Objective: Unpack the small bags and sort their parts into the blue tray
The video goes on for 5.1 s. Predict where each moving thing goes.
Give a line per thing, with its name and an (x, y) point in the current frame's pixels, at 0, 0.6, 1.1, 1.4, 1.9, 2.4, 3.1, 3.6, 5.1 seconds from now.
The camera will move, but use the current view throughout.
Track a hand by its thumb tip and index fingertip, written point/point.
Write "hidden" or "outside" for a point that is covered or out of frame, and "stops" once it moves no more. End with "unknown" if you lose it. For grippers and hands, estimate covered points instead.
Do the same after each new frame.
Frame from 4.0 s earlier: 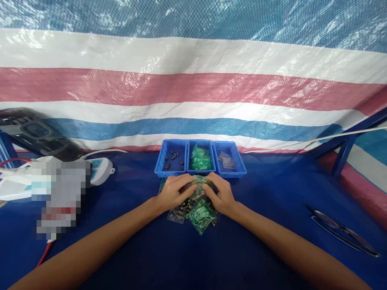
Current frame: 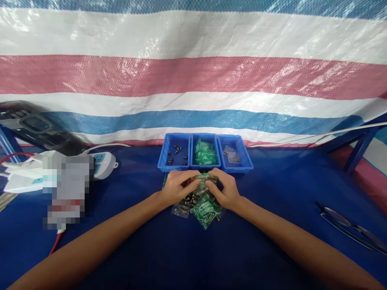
small bag with green circuit board: (204, 176) (202, 177) (201, 176) (201, 178) (203, 176) (203, 176) (204, 177) (204, 175) (208, 161)
left hand: (200, 181)/(202, 176) (199, 181)/(202, 176) (198, 180)/(199, 173) (198, 180)/(199, 173) (200, 180)/(202, 174) (200, 180)/(201, 174) (200, 180)/(202, 174) (200, 179)/(202, 175) (193, 174)/(196, 164)
right hand: (208, 183)/(205, 181) (207, 181)/(205, 181) (208, 181)/(204, 182) (209, 181)/(206, 185) (210, 181)/(206, 181) (209, 181)/(206, 182) (210, 181)/(207, 179) (208, 178)/(206, 178) (215, 160)/(221, 172)

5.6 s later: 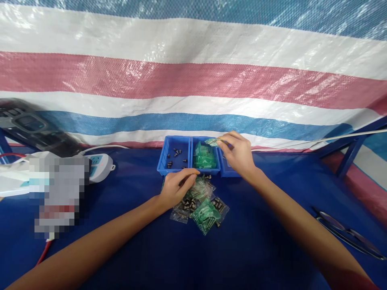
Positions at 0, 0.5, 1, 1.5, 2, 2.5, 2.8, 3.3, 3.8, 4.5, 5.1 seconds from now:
small bag with green circuit board: (212, 142) (203, 143) stops
small clear plastic bag: hidden (201, 184) (200, 171) (203, 177) (203, 180) stops
left hand: (194, 177)/(200, 174) (192, 175)/(199, 171) (199, 178)/(202, 167) (199, 179)/(199, 178) (201, 183)/(201, 182) (202, 184)/(203, 181) (201, 183)/(204, 181) (199, 181)/(201, 179) (198, 180)/(200, 181) (198, 180)/(200, 181) (201, 183)/(203, 179)
right hand: (221, 141)/(216, 143) (207, 186)/(215, 190) (209, 175)/(208, 178) (209, 181)/(207, 180) (209, 183)/(207, 183) (210, 182)/(209, 186) (209, 182)/(206, 181) (206, 184)/(204, 181) (206, 184)/(203, 182) (207, 183)/(207, 184) (207, 184)/(210, 191)

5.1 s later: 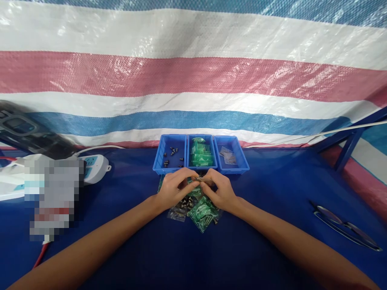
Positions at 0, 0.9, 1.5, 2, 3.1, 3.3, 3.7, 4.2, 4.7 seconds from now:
right hand: (203, 183)/(206, 190) (204, 182)/(204, 187) (203, 183)/(203, 187) (203, 183)/(201, 183) (204, 183)/(202, 185) (205, 183)/(204, 184) (204, 183)/(204, 183) (201, 185)/(198, 182) (205, 178)/(205, 178)

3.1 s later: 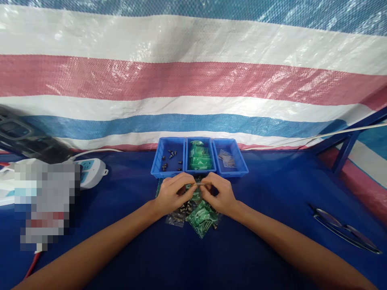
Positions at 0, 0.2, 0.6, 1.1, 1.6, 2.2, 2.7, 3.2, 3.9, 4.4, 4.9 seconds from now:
small clear plastic bag: (198, 184) (198, 185) (199, 183) (197, 182) (198, 176) (198, 176) (199, 181) (198, 180) (200, 181) (197, 182) (198, 179)
left hand: (194, 187)/(194, 187) (195, 188)/(195, 188) (195, 187)/(195, 187) (194, 185)/(195, 185) (194, 182)/(195, 180) (196, 184)/(197, 183) (195, 186)/(198, 182) (194, 182)/(197, 186) (191, 181)/(197, 176) (189, 181)/(194, 181) (194, 182)/(196, 175)
right hand: (202, 187)/(200, 189) (204, 187)/(202, 188) (203, 187)/(203, 187) (199, 189)/(196, 186) (204, 182)/(203, 182) (202, 184)/(203, 185) (204, 184)/(200, 183) (205, 181)/(203, 181) stops

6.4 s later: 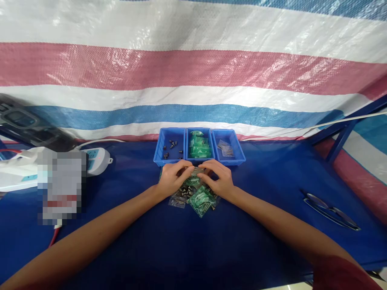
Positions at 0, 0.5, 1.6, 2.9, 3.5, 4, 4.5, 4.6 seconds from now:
left hand: (193, 168)/(193, 169) (192, 171)/(195, 171) (193, 171)/(195, 171) (196, 176)/(198, 173) (194, 175)/(194, 175) (194, 174)/(193, 176) stops
right hand: (200, 175)/(198, 168) (202, 171)/(200, 171) (202, 173)/(199, 175) (202, 172)/(200, 172) (202, 176)/(203, 179) stops

